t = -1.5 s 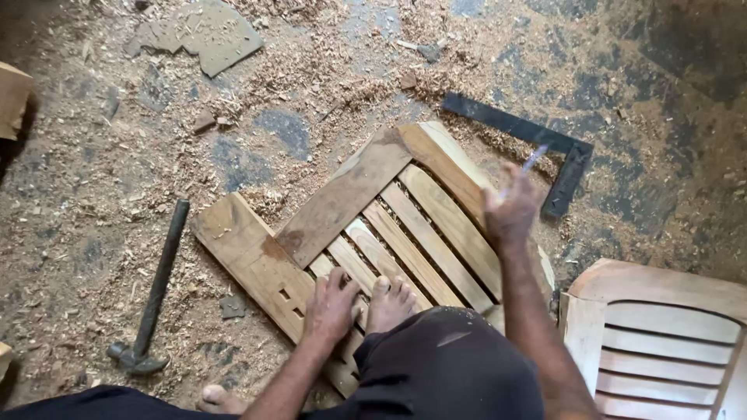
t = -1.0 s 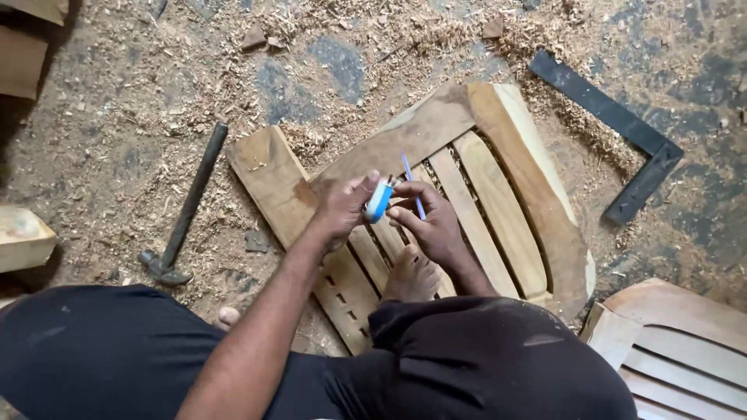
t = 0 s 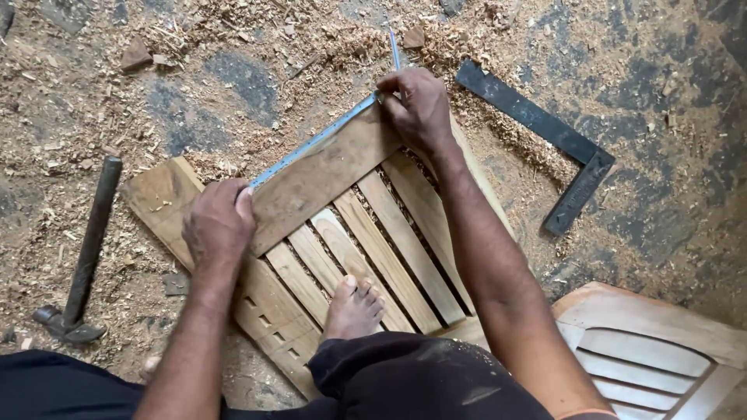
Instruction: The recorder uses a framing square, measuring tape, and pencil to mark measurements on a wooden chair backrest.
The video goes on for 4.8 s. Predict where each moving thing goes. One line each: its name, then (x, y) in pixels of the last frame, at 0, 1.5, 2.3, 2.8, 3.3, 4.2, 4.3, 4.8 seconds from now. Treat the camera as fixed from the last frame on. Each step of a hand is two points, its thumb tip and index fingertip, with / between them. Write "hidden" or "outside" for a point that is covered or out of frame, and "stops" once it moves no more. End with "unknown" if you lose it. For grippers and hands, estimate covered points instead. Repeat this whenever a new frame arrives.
blue pencil: (396, 54) (393, 59) (385, 144) (351, 148) (350, 146) (353, 142) stops
left hand: (253, 198)/(247, 196) (266, 189)/(258, 190) stops
right hand: (387, 90)/(384, 90) (392, 93)/(381, 90) (368, 143)/(363, 132) (329, 150)/(324, 142) (325, 149)/(324, 142) (328, 145)/(328, 144) stops

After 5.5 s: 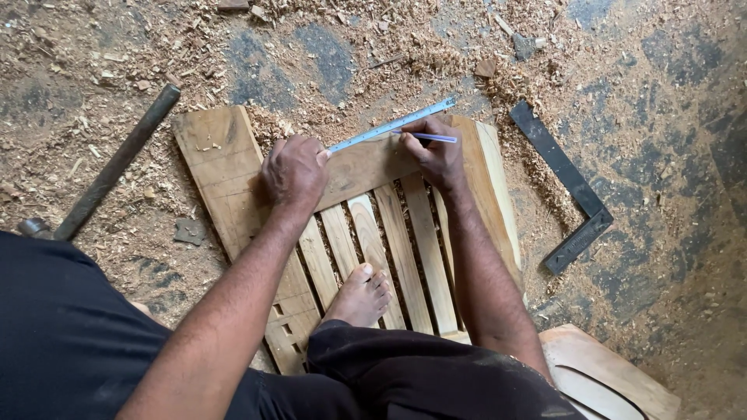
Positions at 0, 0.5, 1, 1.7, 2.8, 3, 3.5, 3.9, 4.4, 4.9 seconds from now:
blue pencil: (427, 136) (440, 137) (471, 118) stops
right hand: (405, 133)/(405, 132) (418, 136)/(419, 134) (458, 101)/(462, 89) (454, 101)/(456, 100) (452, 104)/(453, 106) (452, 106)/(454, 105) (453, 105)/(453, 105) (452, 105)/(453, 105) (456, 105)/(457, 102) (463, 105)/(461, 100)

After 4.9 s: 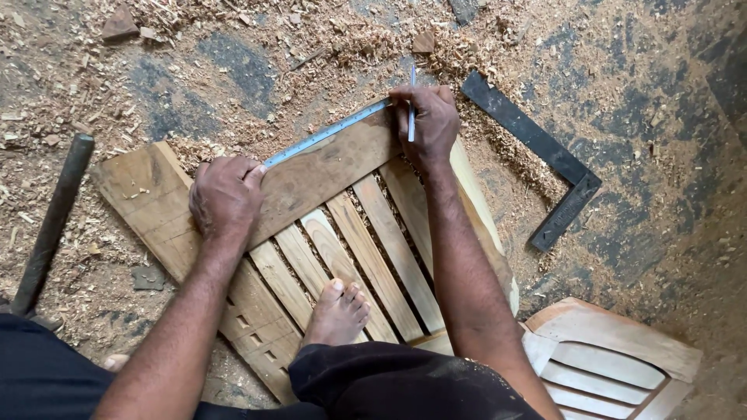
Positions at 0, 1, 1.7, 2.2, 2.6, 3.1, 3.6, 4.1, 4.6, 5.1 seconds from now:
black metal try square: (547, 147) (547, 147) (547, 147) (547, 147) (547, 147) (547, 147) (568, 161) (486, 140) (320, 176) (319, 170)
blue and white tape measure: (308, 142) (302, 145) (304, 144) (305, 143) (307, 142) (307, 209) (306, 275) stops
blue pencil: (412, 106) (370, 146) (365, 139) (368, 135) (392, 135) (559, 213) (599, 241) (558, 233) (426, 176) (422, 170)
left hand: (261, 174)/(255, 172) (265, 168)/(260, 172) (268, 168)/(263, 170) (269, 170)/(263, 169) (268, 167)/(265, 171) (333, 252)/(329, 244) (301, 259)/(287, 214) (141, 157)/(93, 133) (224, 256)/(217, 252) (241, 248)/(233, 247)
right hand: (400, 97)/(395, 93) (346, 141)/(339, 133) (342, 139)/(343, 134) (344, 137)/(343, 134) (368, 137)/(363, 133) (539, 201)/(573, 205) (561, 215)/(591, 210) (514, 218)/(536, 202) (397, 183)/(412, 141) (394, 174)/(408, 137)

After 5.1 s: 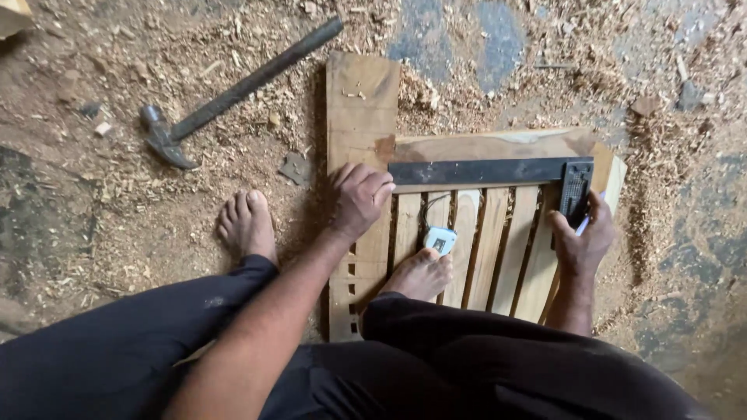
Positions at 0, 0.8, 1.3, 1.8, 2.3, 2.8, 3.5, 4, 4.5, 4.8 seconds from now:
black metal try square: (516, 170) (514, 169) (583, 156) (519, 163) (517, 165) (517, 164) (533, 101) (365, 174) (369, 162) (369, 164)
blue pencil: (582, 225) (579, 222) (627, 239) (589, 215) (584, 217) (584, 216) (512, 248) (463, 182) (470, 183) (471, 187)
left hand: (393, 187)/(389, 182) (393, 182)/(385, 177) (294, 47)/(261, 8) (400, 200)/(391, 181) (398, 189)/(388, 176) (399, 187)/(388, 171) (526, 185)/(525, 59) (318, 182)/(322, 177) (332, 177)/(328, 181) (331, 179)/(326, 180)
right hand: (555, 213)/(587, 191) (554, 209)/(585, 189) (596, 218)/(627, 206) (560, 202)/(586, 180) (558, 201)/(584, 181) (558, 203)/(586, 180) (461, 197)/(536, 184) (443, 194)/(447, 168) (453, 180)/(455, 169) (454, 181)/(456, 173)

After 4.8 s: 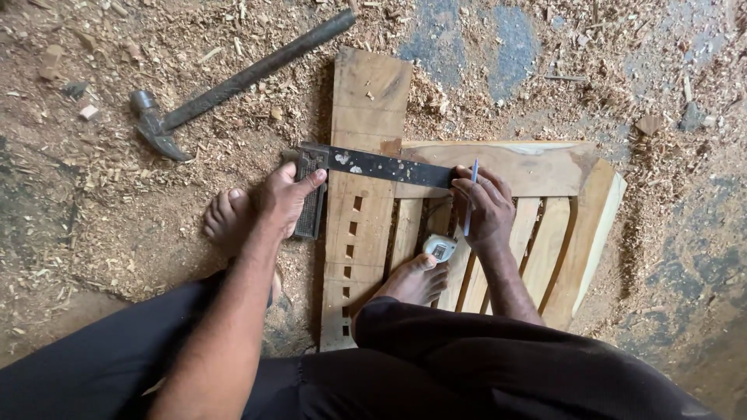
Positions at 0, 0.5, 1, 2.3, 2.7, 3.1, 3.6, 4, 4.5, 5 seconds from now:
left hand: (323, 173)/(318, 174) (324, 174)/(317, 175) (325, 173)/(318, 174) (420, 231)/(421, 187) (421, 234)/(419, 188) (375, 178)/(352, 133) (338, 161)/(328, 145) stops

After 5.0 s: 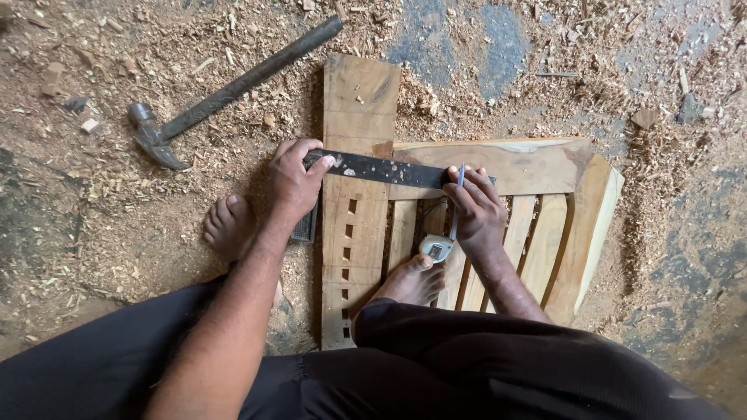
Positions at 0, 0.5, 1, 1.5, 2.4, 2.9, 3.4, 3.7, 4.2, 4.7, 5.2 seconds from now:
black metal try square: (362, 167) (361, 167) (361, 166) (362, 158) (355, 155) (353, 155) (364, 167) (368, 176) (504, 182) (546, 159) (552, 167)
blue pencil: (458, 201) (456, 201) (457, 198) (461, 194) (407, 151) (402, 147) (445, 195) (449, 209) (511, 238) (523, 257) (622, 247)
left hand: (330, 162)/(319, 147) (328, 162)/(318, 148) (329, 154)/(310, 130) (408, 217)/(406, 179) (405, 216)/(405, 180) (400, 213)/(399, 178) (334, 176)/(325, 136) (324, 186)/(312, 172) (508, 223)/(514, 189) (561, 280)/(526, 191) (409, 184)/(413, 129)
right hand: (455, 190)/(448, 186) (454, 190)/(446, 186) (455, 190)/(447, 184) (454, 185)/(451, 176) (383, 155)/(382, 144) (384, 157)/(384, 146) (433, 196)/(428, 181) (436, 212)/(436, 194) (453, 253)/(504, 212) (492, 253)/(517, 227) (601, 221)/(601, 204)

